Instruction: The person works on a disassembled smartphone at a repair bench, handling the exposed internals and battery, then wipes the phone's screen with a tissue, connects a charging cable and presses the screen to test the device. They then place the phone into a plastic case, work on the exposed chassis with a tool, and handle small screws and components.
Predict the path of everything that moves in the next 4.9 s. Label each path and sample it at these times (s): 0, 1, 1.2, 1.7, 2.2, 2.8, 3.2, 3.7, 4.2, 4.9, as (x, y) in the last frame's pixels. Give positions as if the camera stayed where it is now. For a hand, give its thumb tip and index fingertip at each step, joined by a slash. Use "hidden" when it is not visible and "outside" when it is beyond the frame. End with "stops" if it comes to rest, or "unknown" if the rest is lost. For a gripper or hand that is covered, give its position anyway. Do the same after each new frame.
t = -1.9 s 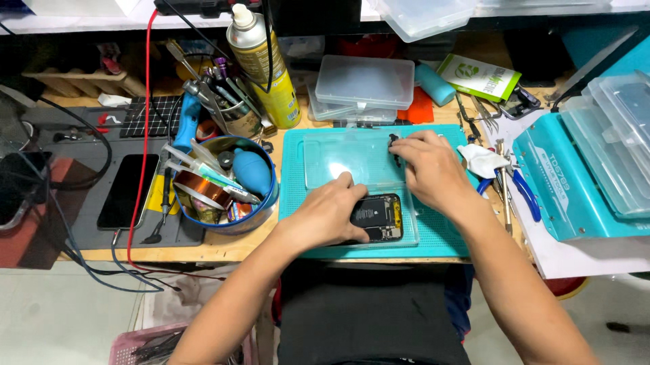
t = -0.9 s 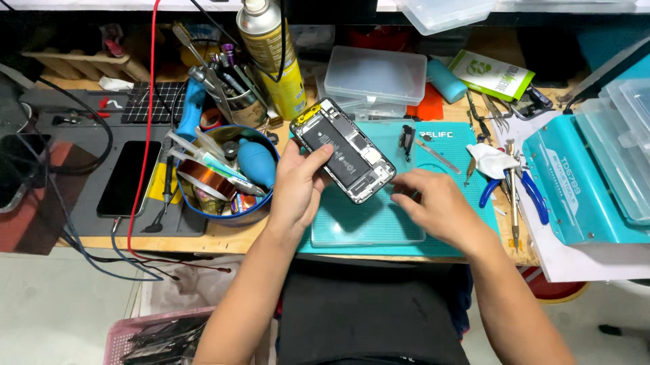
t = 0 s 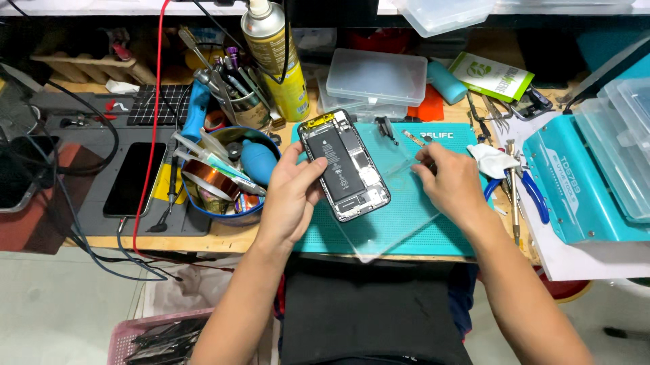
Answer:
opened black smartphone: (343, 165) (365, 167) (386, 159) (377, 191) (384, 194) (392, 200) (392, 199) (384, 199) stops
open clear hinged plastic case: (378, 186) (348, 194) (348, 194) (350, 191) stops
crumpled white tissue: (493, 160) (493, 160) (493, 160) (493, 160) (478, 150) (485, 160) (465, 139) hidden hidden hidden
blue-handled cutters: (517, 186) (517, 186) (517, 186) (517, 186) (517, 186) (517, 186) (517, 186) (517, 186) (518, 177) (515, 171)
silver precision screwdriver: (513, 193) (513, 193) (513, 193) (513, 193) (513, 193) (513, 193) (513, 193) (522, 171) (530, 159) (533, 152)
left hand: (322, 158)/(321, 139) (369, 183)/(361, 162) (376, 214)/(367, 187) (373, 236)/(343, 215) (388, 226)/(401, 162) (401, 225)/(406, 169) (405, 210)/(406, 163) (466, 173)/(470, 165) (481, 157)/(485, 150) (480, 153)/(486, 150)
right hand: (415, 167)/(422, 157) (388, 204)/(387, 141) (408, 197)/(406, 136) (401, 222)/(387, 166) (475, 152)/(477, 139) (494, 164)/(501, 160) (502, 135)/(501, 121) (509, 190)/(518, 182) (482, 184)/(511, 184) (491, 174)/(505, 177)

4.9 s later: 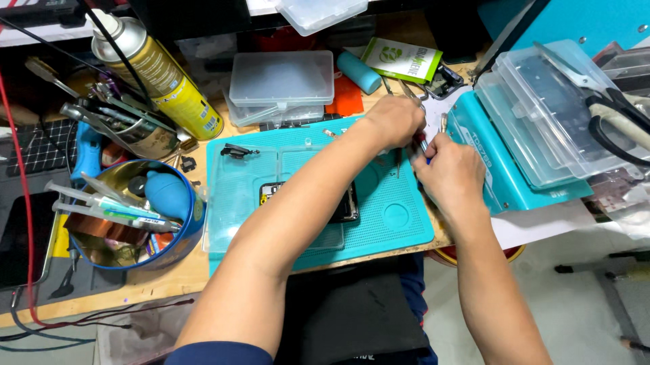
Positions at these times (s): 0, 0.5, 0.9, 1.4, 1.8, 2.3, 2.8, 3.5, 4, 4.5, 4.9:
opened black smartphone: (311, 204) (311, 204) (311, 204) (314, 200) (318, 200) (318, 199) (316, 199) (274, 151) (261, 155) (294, 169) (317, 194)
bronze precision screwdriver: hidden (409, 131) (359, 122) (379, 126) (373, 139) (333, 176) (360, 136) (374, 141) (350, 164) (351, 163) (370, 149)
blue-handled cutters: (432, 152) (444, 157) (452, 160) stops
silver precision screwdriver: (443, 132) (445, 131) (427, 154) stops
left hand: (408, 135)/(413, 130) (393, 134)/(397, 126) (361, 120)/(362, 108) (299, 226)/(282, 160) (327, 229)/(308, 169) (319, 232)/(296, 155) (315, 228)/(302, 154) (222, 144)/(279, 144) (211, 146)/(266, 141) (290, 189)/(263, 145) (315, 226)/(293, 154)
right hand: (417, 156)/(431, 156) (422, 156)/(427, 150) (361, 163)/(365, 140) (359, 142)/(362, 121) (357, 154)/(357, 140) (335, 186)/(334, 176) (356, 144)/(361, 139) (361, 148)/(358, 134) (336, 175)/(342, 156) (335, 167)/(340, 155) (378, 119)/(364, 132)

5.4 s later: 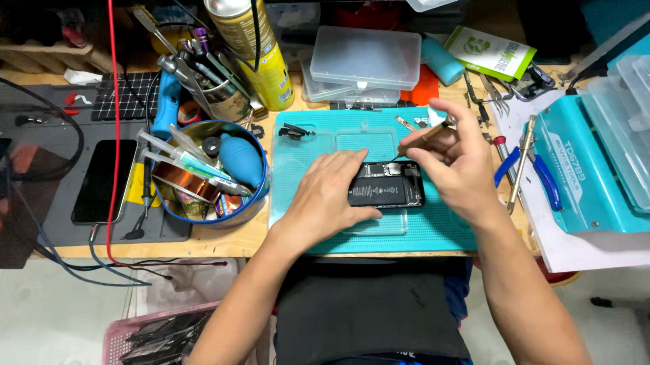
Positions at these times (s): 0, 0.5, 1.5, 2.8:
opened black smartphone: (377, 185) (376, 188) (377, 186) (357, 187)
crumpled white tissue: (438, 118) (438, 118) (438, 118) (482, 130)
bronze precision screwdriver: (427, 135) (391, 142) (376, 143) (460, 173)
left hand: (376, 218)/(365, 149) (363, 217)/(352, 153) (367, 207)/(358, 162) (453, 142)/(435, 139)
right hand: (412, 153)/(428, 109) (382, 160)/(390, 110) (373, 154)/(363, 118) (471, 147)/(465, 143)

